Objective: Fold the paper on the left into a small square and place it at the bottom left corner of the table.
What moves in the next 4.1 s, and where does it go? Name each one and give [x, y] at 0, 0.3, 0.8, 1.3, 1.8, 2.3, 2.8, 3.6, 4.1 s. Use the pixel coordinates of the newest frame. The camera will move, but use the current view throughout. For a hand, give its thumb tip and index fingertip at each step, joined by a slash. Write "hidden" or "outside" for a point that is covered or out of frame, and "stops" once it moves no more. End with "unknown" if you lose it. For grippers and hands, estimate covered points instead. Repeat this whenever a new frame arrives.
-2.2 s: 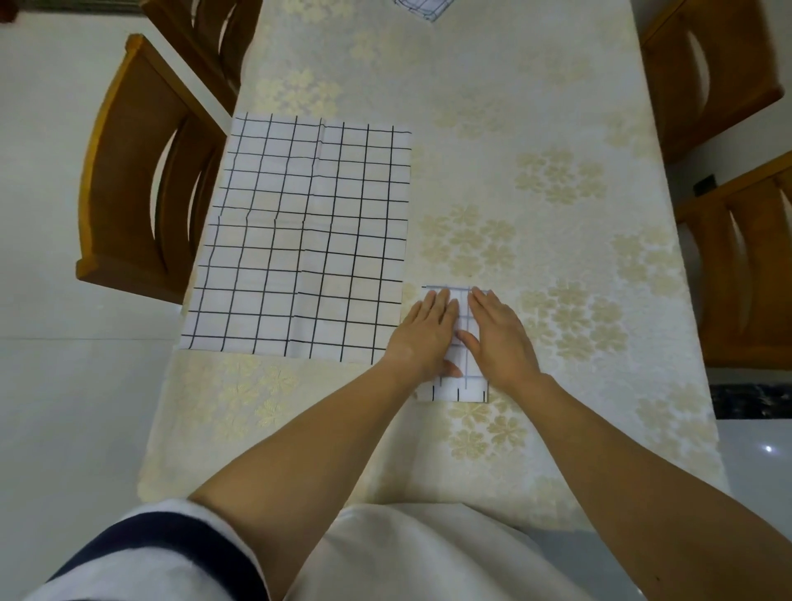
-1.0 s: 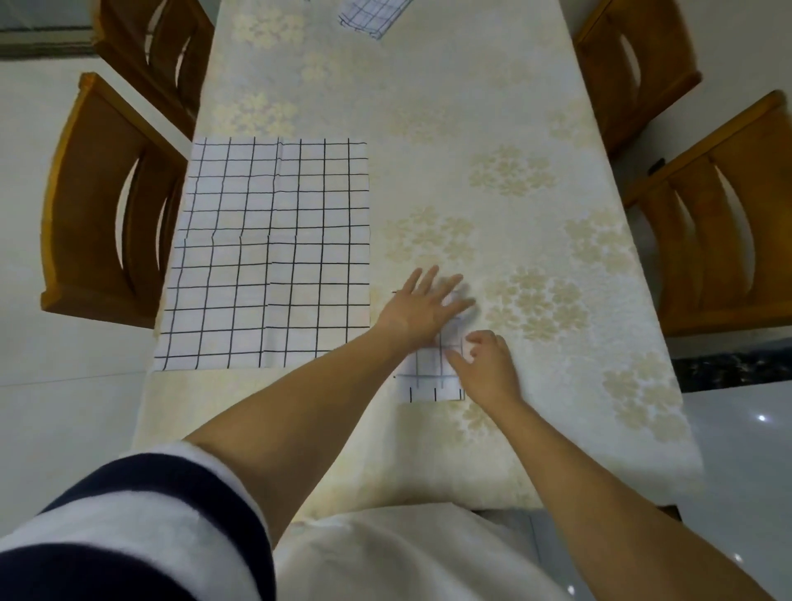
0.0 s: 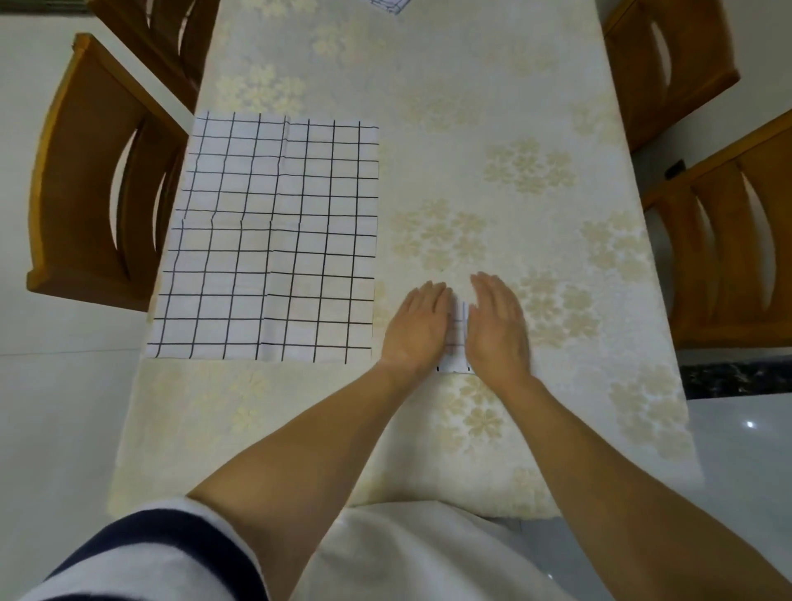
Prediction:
left hand: [440, 315]/[441, 288] [443, 324]/[443, 291] [441, 329]/[422, 288] [439, 321]/[420, 277] [447, 348]/[442, 299] [430, 334]/[412, 290] [434, 330]/[429, 293] [447, 333]/[444, 294] [418, 347]/[419, 296]
right hand: [475, 307]/[479, 279] [457, 328]/[458, 294] [484, 331]/[499, 296] [457, 311]/[474, 273] [426, 331]/[436, 294] [489, 343]/[499, 306] [451, 334]/[461, 300] [456, 338]/[465, 302] [488, 333]/[512, 303]

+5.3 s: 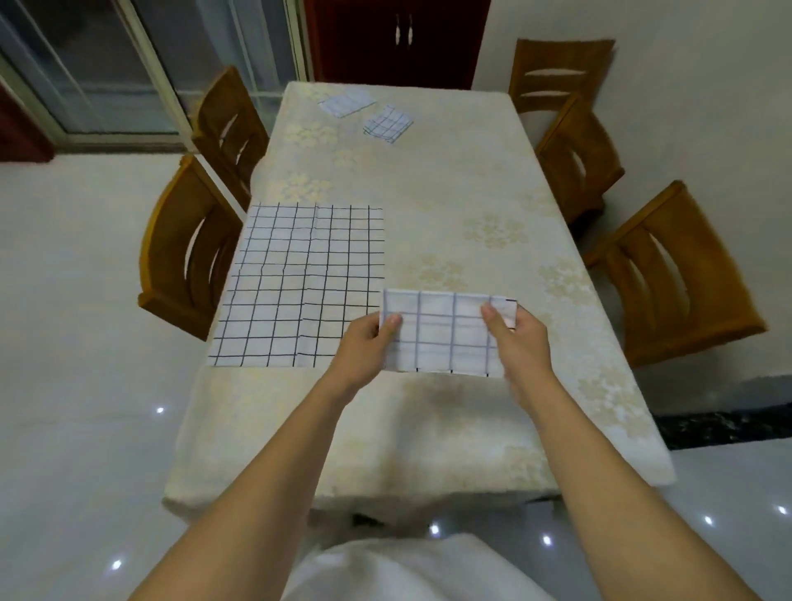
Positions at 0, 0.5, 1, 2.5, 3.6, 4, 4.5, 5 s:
small folded grid-patterned paper: [447, 332] [382, 453] [175, 475] outside outside outside outside outside
left hand: [398, 313]/[407, 329] [324, 436]/[334, 432] [82, 458]/[133, 466] outside outside outside outside outside
right hand: [483, 306]/[480, 309] [427, 407]/[421, 420] [254, 418]/[264, 449] outside outside outside outside outside

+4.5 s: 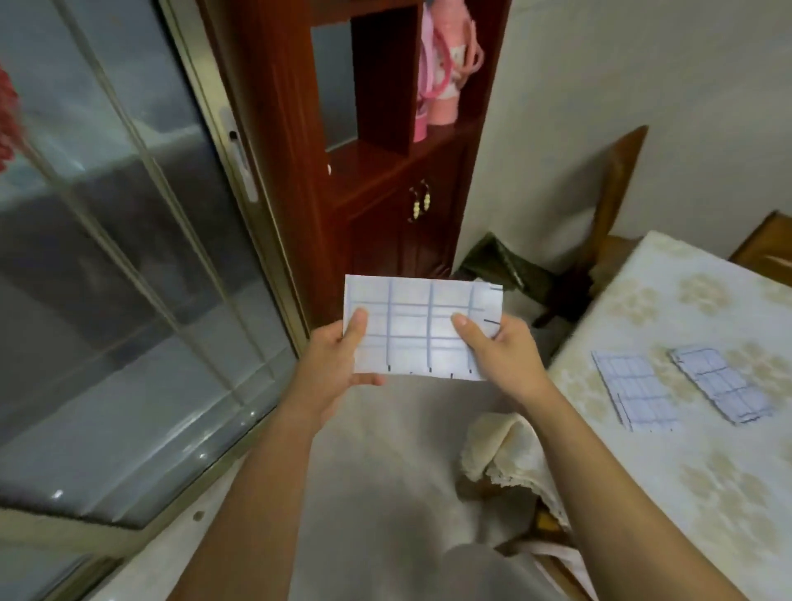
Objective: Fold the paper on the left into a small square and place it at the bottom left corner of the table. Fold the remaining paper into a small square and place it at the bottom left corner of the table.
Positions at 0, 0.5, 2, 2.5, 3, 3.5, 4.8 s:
small folded grid-patterned paper: [421, 327] [500, 217] [737, 295] [730, 341] [726, 334] [724, 339] [731, 342]
left hand: [365, 310]/[380, 318] [467, 188]/[474, 200] [704, 265]/[700, 270] [695, 310]/[703, 305] [698, 306]/[702, 291] [705, 329]/[748, 321] [676, 256]/[679, 271]
right hand: [457, 316]/[454, 311] [534, 206]/[530, 204] [778, 299]/[760, 306] [766, 355]/[778, 364] [755, 351]/[791, 363] [744, 325]/[768, 330] [670, 265]/[660, 277]

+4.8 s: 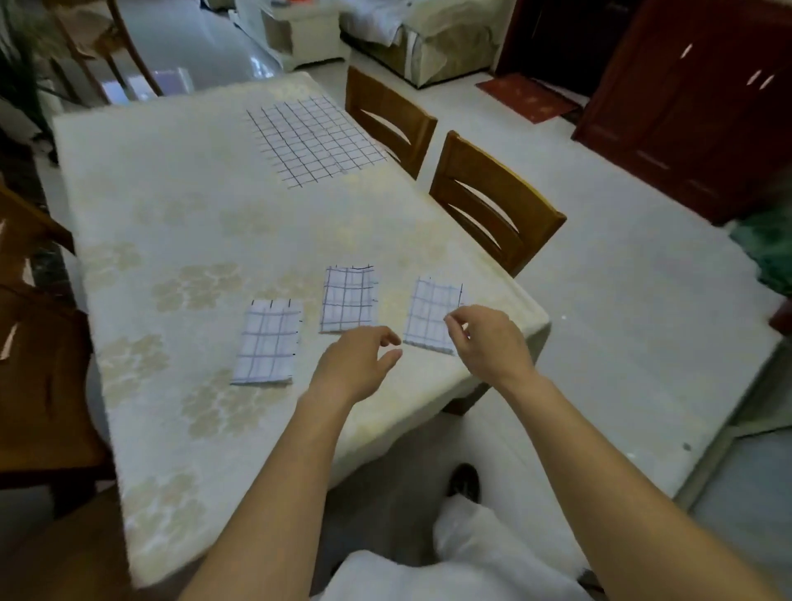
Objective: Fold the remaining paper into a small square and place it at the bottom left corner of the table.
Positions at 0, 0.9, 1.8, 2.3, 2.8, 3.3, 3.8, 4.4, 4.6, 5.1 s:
left hand: [401, 345]/[399, 336] [649, 254]/[630, 245] [601, 122]/[585, 127] [552, 62]/[534, 64] [481, 43]/[468, 46] [415, 25]/[405, 31] outside outside outside [213, 3]/[216, 12]
right hand: [446, 318]/[445, 325] [694, 239]/[683, 247] [630, 116]/[623, 122] [563, 50]/[554, 51] [490, 28]/[483, 33] [418, 17]/[413, 23] outside outside outside outside/[198, 1]

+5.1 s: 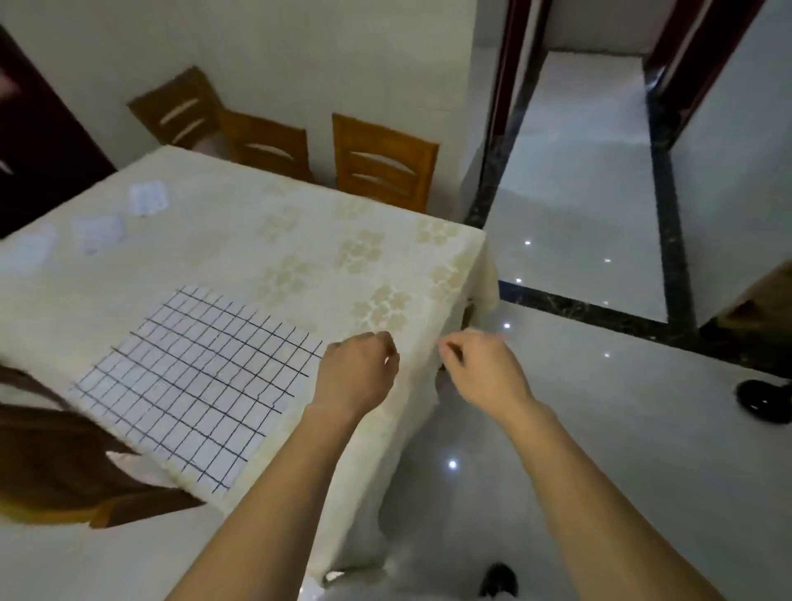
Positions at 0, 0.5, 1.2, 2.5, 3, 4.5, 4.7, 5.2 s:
large white paper with black grid: [204, 378] [204, 378] [203, 372] [244, 369] [279, 344] [283, 325] stops
left hand: [390, 350]/[387, 354] [300, 380]/[288, 388] [246, 380]/[207, 383] [263, 377]/[216, 389] [287, 360]/[237, 342] [278, 327]/[249, 318] [277, 334]/[253, 328] [281, 345]/[254, 333]
right hand: [445, 346]/[442, 353] [331, 346]/[322, 340] [268, 349]/[255, 331] [271, 381]/[262, 338] [308, 330]/[279, 301] [271, 322]/[257, 305] [289, 329]/[279, 314] [290, 333]/[279, 317]

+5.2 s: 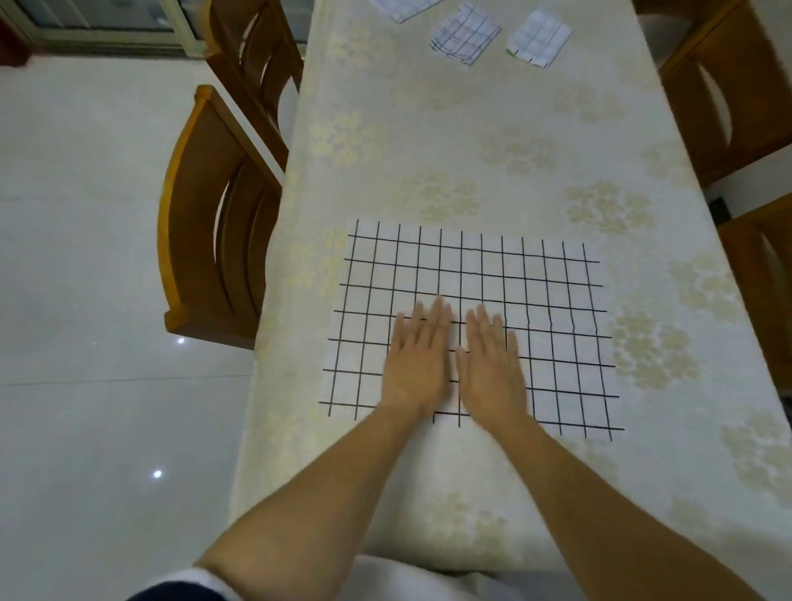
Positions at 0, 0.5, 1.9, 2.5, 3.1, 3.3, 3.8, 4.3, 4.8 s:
large white paper with black grid: [471, 322] [471, 322] [471, 322] [477, 328] [481, 323] [474, 324] [421, 319] [402, 318] [397, 317]
left hand: [442, 347]/[439, 305] [413, 348]/[400, 309] [472, 276]/[453, 237] [479, 364]/[473, 286] [480, 381]/[477, 283] [490, 357]/[471, 268] [359, 309]/[351, 268] [327, 286]/[336, 274] [339, 296]/[339, 272]
right hand: [463, 348]/[477, 316] [525, 369]/[542, 343] [566, 300]/[608, 285] [610, 318]/[614, 333] [595, 276]/[592, 315] [565, 266]/[568, 299] [394, 265]/[410, 233] [357, 324]/[379, 272] [366, 309]/[386, 266]

